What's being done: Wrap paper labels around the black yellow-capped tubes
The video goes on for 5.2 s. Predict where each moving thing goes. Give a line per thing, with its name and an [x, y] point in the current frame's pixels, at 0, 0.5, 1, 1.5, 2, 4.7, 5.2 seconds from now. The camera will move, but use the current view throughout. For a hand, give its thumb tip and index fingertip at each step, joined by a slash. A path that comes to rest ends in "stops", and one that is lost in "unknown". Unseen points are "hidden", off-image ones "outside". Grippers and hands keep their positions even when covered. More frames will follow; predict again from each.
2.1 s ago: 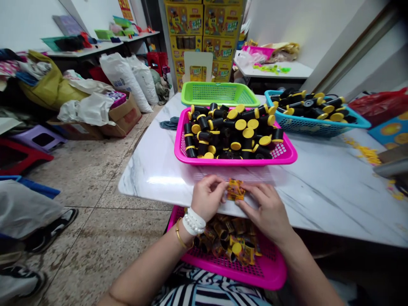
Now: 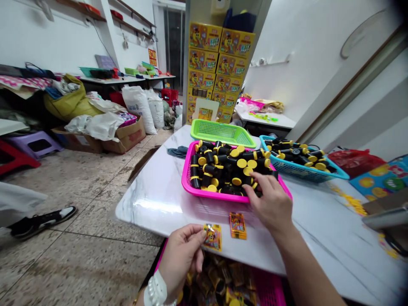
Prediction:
pink basket of labeled tubes: [223, 285] [223, 285] [223, 285] [223, 285] [223, 285] outside [204, 298]
yellow printed label sleeve: [212, 236] [210, 224] [214, 225] [218, 228] [221, 234] hidden hidden
black yellow-capped tube: hidden [249, 207] [236, 228] [230, 231] [227, 236] hidden hidden
left hand: [209, 228]/[208, 236] [206, 220]/[203, 222] [211, 218]/[207, 222] [215, 221]/[212, 225] [223, 233]/[219, 222] outside/[167, 287] outside/[170, 290]
right hand: [246, 188]/[247, 180] [249, 211]/[254, 196] [239, 232]/[239, 221] [233, 238]/[234, 227] [233, 248]/[235, 231] unknown

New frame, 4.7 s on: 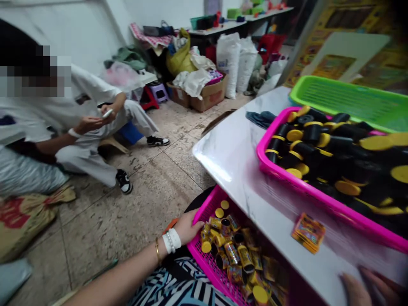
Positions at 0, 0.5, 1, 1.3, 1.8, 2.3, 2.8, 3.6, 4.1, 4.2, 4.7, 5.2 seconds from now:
pink basket of labeled tubes: [237, 255] [234, 244] [218, 256] [216, 254] [226, 256] [247, 287] [248, 268] [251, 265] stops
stack of yellow labels: [309, 232] [309, 232] [309, 232] [309, 232] [309, 232] [309, 232] [309, 232] [304, 225] [299, 236] [299, 237] [300, 249] [302, 251]
left hand: [203, 222]/[208, 215] [198, 247]/[212, 218] [176, 223]/[199, 200] [166, 215]/[188, 194] [181, 232]/[192, 206] [197, 262]/[202, 225] [210, 227]/[209, 203] [305, 222]/[307, 213] [302, 232]/[302, 227] [306, 233]/[302, 229] [301, 240]/[315, 221] [306, 257]/[323, 243]

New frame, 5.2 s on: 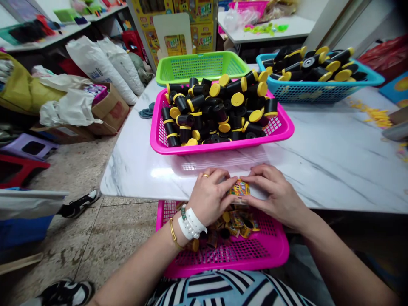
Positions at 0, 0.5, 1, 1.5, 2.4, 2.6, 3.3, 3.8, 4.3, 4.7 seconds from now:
stack of yellow labels: [239, 191] [240, 190] [241, 189] [241, 188] [240, 182] [238, 185] [235, 181] [236, 184] [232, 190] [244, 180]
yellow printed label sleeve: hidden hidden hidden hidden hidden hidden [233, 206] [233, 208] [229, 221] [229, 221]
left hand: [238, 196]/[239, 178] [238, 196]/[239, 178] [237, 197]/[238, 180] [237, 196]/[239, 177] [229, 188]/[238, 177] [228, 193]/[236, 188] [225, 208]/[234, 201] [224, 213]/[233, 205] [222, 222]/[230, 215] [221, 222]/[230, 215]
right hand: [243, 195]/[241, 180] [239, 202]/[240, 174] [269, 187]/[262, 183] [257, 189]/[257, 191] [250, 191]/[241, 179] [246, 199]/[240, 181] [234, 181]/[245, 177] [236, 186]/[244, 183] [235, 190]/[241, 188] [244, 183]/[251, 182]

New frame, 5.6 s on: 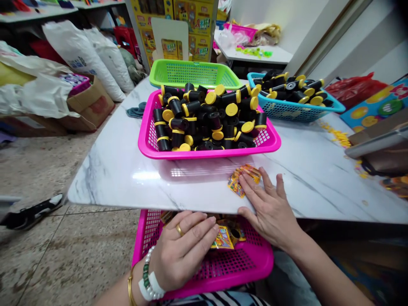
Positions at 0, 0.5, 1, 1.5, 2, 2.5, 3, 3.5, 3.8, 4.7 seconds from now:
stack of yellow labels: [244, 180] [235, 188] stops
yellow printed label sleeve: [221, 238] [214, 232] [200, 248] [200, 223] [188, 223] [179, 210] [183, 191] [199, 196] [197, 192] [200, 198]
black yellow-capped tube: hidden hidden hidden hidden hidden hidden [222, 145] [221, 207] [227, 192] hidden
left hand: [206, 240]/[218, 231] [200, 245]/[215, 236] [197, 239]/[197, 244] [183, 228]/[186, 234] [185, 226]/[184, 229] [177, 210]/[184, 211] [181, 189]/[183, 189] [198, 191]/[202, 192] [196, 190]/[197, 191] [196, 192]/[196, 198]
right hand: [237, 205]/[239, 177] [213, 233]/[212, 241] [197, 239]/[203, 250] [207, 219]/[206, 231] [197, 225]/[195, 230] [200, 150]/[200, 149] [221, 152]/[213, 139] [216, 209]/[210, 198] [228, 198]/[233, 183] unknown

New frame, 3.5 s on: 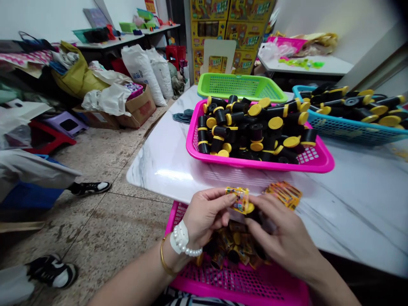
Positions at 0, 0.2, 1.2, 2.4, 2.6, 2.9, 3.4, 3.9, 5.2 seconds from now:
yellow printed label sleeve: [238, 200] [236, 195] [239, 201] [234, 222] [235, 232] [232, 233] [230, 243] [234, 238] [230, 240]
black yellow-capped tube: [258, 217] [269, 203] hidden [238, 224] [240, 235] [237, 232] [234, 243] [237, 244] [231, 243]
left hand: [239, 194]/[239, 196] [237, 193]/[235, 194] [237, 194]/[234, 200] [253, 237]/[246, 221] [248, 243]/[245, 228] [242, 247]/[238, 232] [240, 258]/[241, 239] [239, 248]/[236, 247] [232, 240]/[228, 252]
right hand: [252, 217]/[246, 204] [270, 208]/[277, 195] unknown

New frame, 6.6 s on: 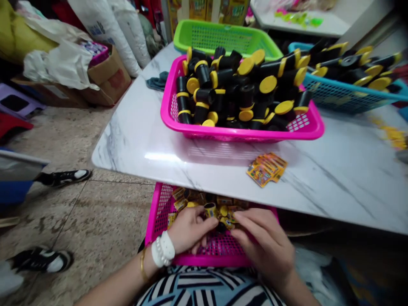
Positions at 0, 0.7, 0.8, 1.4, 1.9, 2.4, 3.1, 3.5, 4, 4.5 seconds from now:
yellow printed label sleeve: hidden [233, 183] [233, 194] [241, 164] [242, 183] [231, 191] [223, 190] [222, 188] [217, 190] [212, 194]
left hand: [220, 215]/[212, 222] [237, 189]/[235, 192] [232, 189]/[228, 197] [239, 160]/[234, 170] [222, 180]/[224, 188] [214, 188]/[217, 190] [209, 190]/[208, 185] [209, 192]/[208, 189] [207, 194]/[204, 187] [204, 197]/[205, 198]
right hand: [238, 223]/[238, 211] [248, 201]/[246, 193] [241, 205]/[242, 193] [246, 164]/[244, 161] [245, 181]/[245, 202] [234, 193]/[231, 202] [226, 192]/[228, 209] [223, 194]/[221, 201] [219, 195]/[218, 196] [212, 195]/[207, 198]

